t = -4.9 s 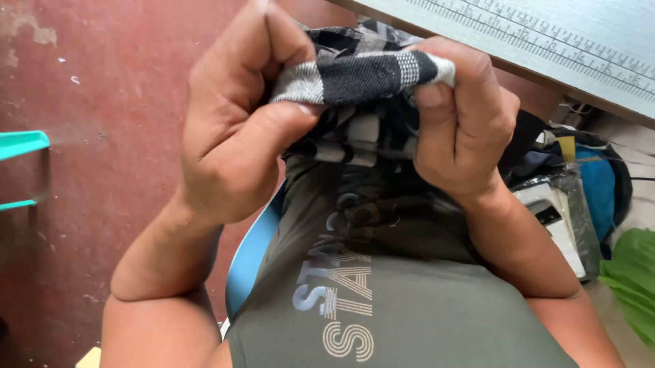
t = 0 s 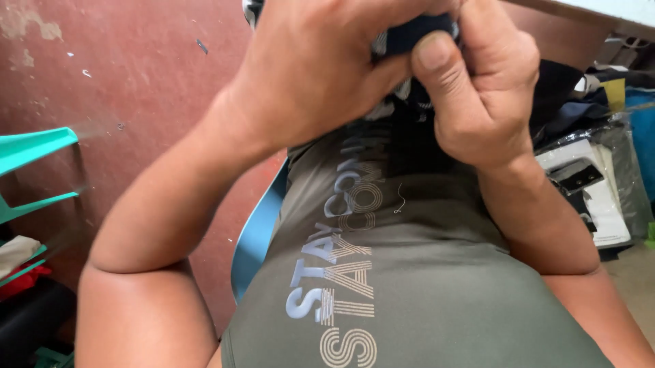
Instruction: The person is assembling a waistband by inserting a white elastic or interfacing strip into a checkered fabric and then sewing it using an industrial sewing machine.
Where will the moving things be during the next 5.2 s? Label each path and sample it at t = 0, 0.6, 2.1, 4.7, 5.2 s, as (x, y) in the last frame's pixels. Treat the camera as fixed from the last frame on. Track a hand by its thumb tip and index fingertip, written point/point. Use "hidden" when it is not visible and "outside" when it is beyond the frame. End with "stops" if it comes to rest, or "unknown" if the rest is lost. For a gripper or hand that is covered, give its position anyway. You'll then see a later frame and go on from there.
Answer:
black and white checkered garment: (409, 51) (395, 51) (418, 84) (316, 38) (343, 85)
left hand: (419, 42)/(435, 2) (436, 30)/(402, 17) unknown
right hand: (434, 42)/(418, 8) (421, 59)/(416, 47) (445, 2)/(443, 37) (414, 137)/(416, 76) (499, 101)/(502, 92)

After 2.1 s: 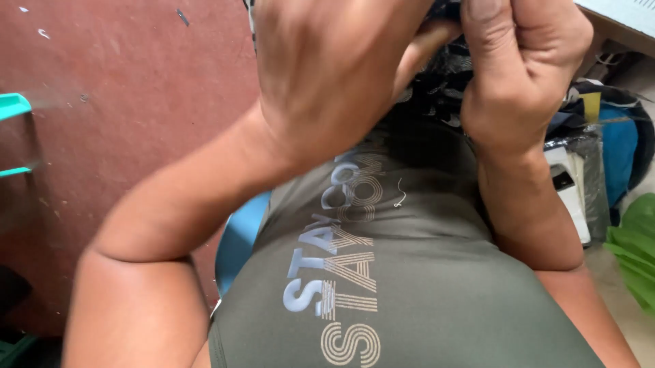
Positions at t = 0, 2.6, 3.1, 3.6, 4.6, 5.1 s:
black and white checkered garment: (438, 72) (327, 15) (344, 71) (379, 70) outside (393, 39)
right hand: outside/(468, 25) (419, 129)/(428, 66) (499, 100)/(502, 91) (544, 85)/(558, 57) outside (606, 10)/outside

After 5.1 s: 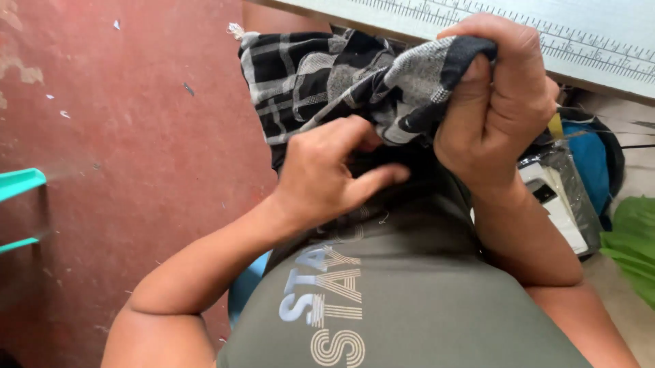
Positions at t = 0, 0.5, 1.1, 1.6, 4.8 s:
black and white checkered garment: (353, 87) (393, 84) (397, 78) (390, 92) (402, 84)
white elastic strip: hidden (390, 156) (391, 134) (376, 128) (374, 126)
left hand: (397, 160)/(371, 148) (350, 117)/(355, 106) (395, 60)/(363, 53) (416, 74)/(407, 74) (382, 104)/(375, 73)
right hand: (484, 56)/(457, 33) (496, 59)/(535, 9) (433, 85)/(423, 66) (422, 91)/(410, 83) (467, 60)/(435, 53)

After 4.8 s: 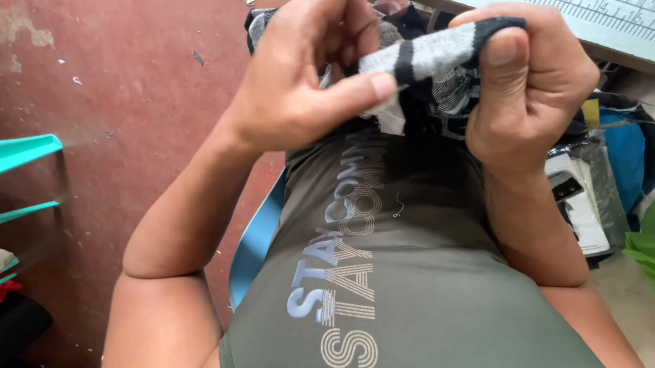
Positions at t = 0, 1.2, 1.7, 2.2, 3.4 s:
black and white checkered garment: (425, 66) (406, 99) (416, 55) (407, 76) (394, 101)
white elastic strip: (389, 114) (364, 113) (383, 130) hidden (342, 105)
left hand: (400, 90)/(394, 53) (461, 44)/(373, 40) (428, 82)/(418, 52) (422, 126)/(409, 50) (425, 47)/(347, 62)
right hand: (507, 40)/(466, 29) (462, 71)/(450, 78) (451, 86)/(444, 81) (469, 50)/(458, 69) (437, 80)/(432, 77)

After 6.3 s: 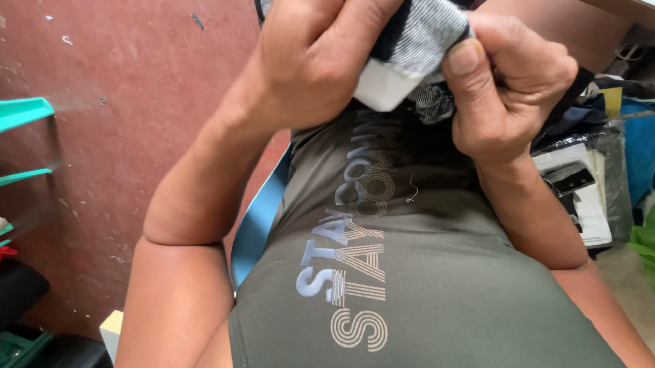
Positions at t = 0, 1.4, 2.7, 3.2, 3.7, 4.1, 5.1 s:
black and white checkered garment: (425, 51) (418, 74) (420, 37) (433, 63) (417, 36) (445, 81) (307, 48)
white elastic strip: (384, 87) (360, 80) (422, 82) (407, 104) (393, 127) (384, 151) (417, 160)
left hand: outside/(351, 34) (456, 19)/(398, 30) (410, 54)/(414, 4) unknown
right hand: (464, 47)/(446, 34) (459, 45)/(442, 34) outside/(500, 26) (487, 37)/(463, 50) (509, 49)/(484, 59) (519, 40)/(489, 57) (549, 30)/(509, 55)

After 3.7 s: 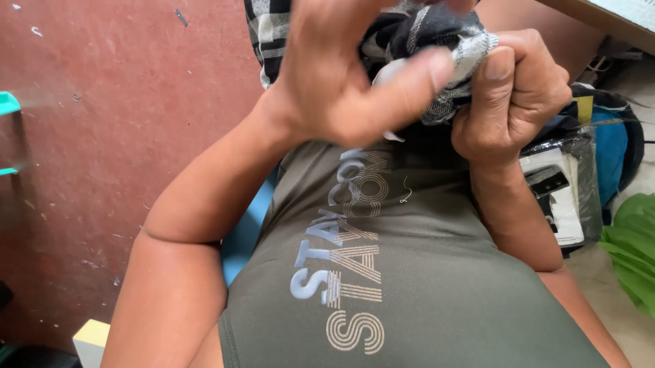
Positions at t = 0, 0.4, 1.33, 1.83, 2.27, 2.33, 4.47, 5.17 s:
black and white checkered garment: (414, 41) (441, 86) (304, 48) (307, 38) (319, 29) (322, 27) (485, 5) (381, 37)
white elastic strip: (389, 131) (380, 154) (412, 164) (485, 115) (604, 36) (631, 18) (349, 61) (344, 96)
yellow threading stick: hidden hidden hidden (487, 70) (579, 63) (564, 83) hidden hidden
left hand: (453, 68)/(447, 34) (449, 56)/(422, 67) (492, 68)/(492, 39) unknown
right hand: (501, 57)/(475, 66) (511, 49)/(480, 64) (540, 41)/(499, 63) (520, 77)/(494, 73) (547, 84)/(622, 19) (548, 92)/(636, 11) unknown

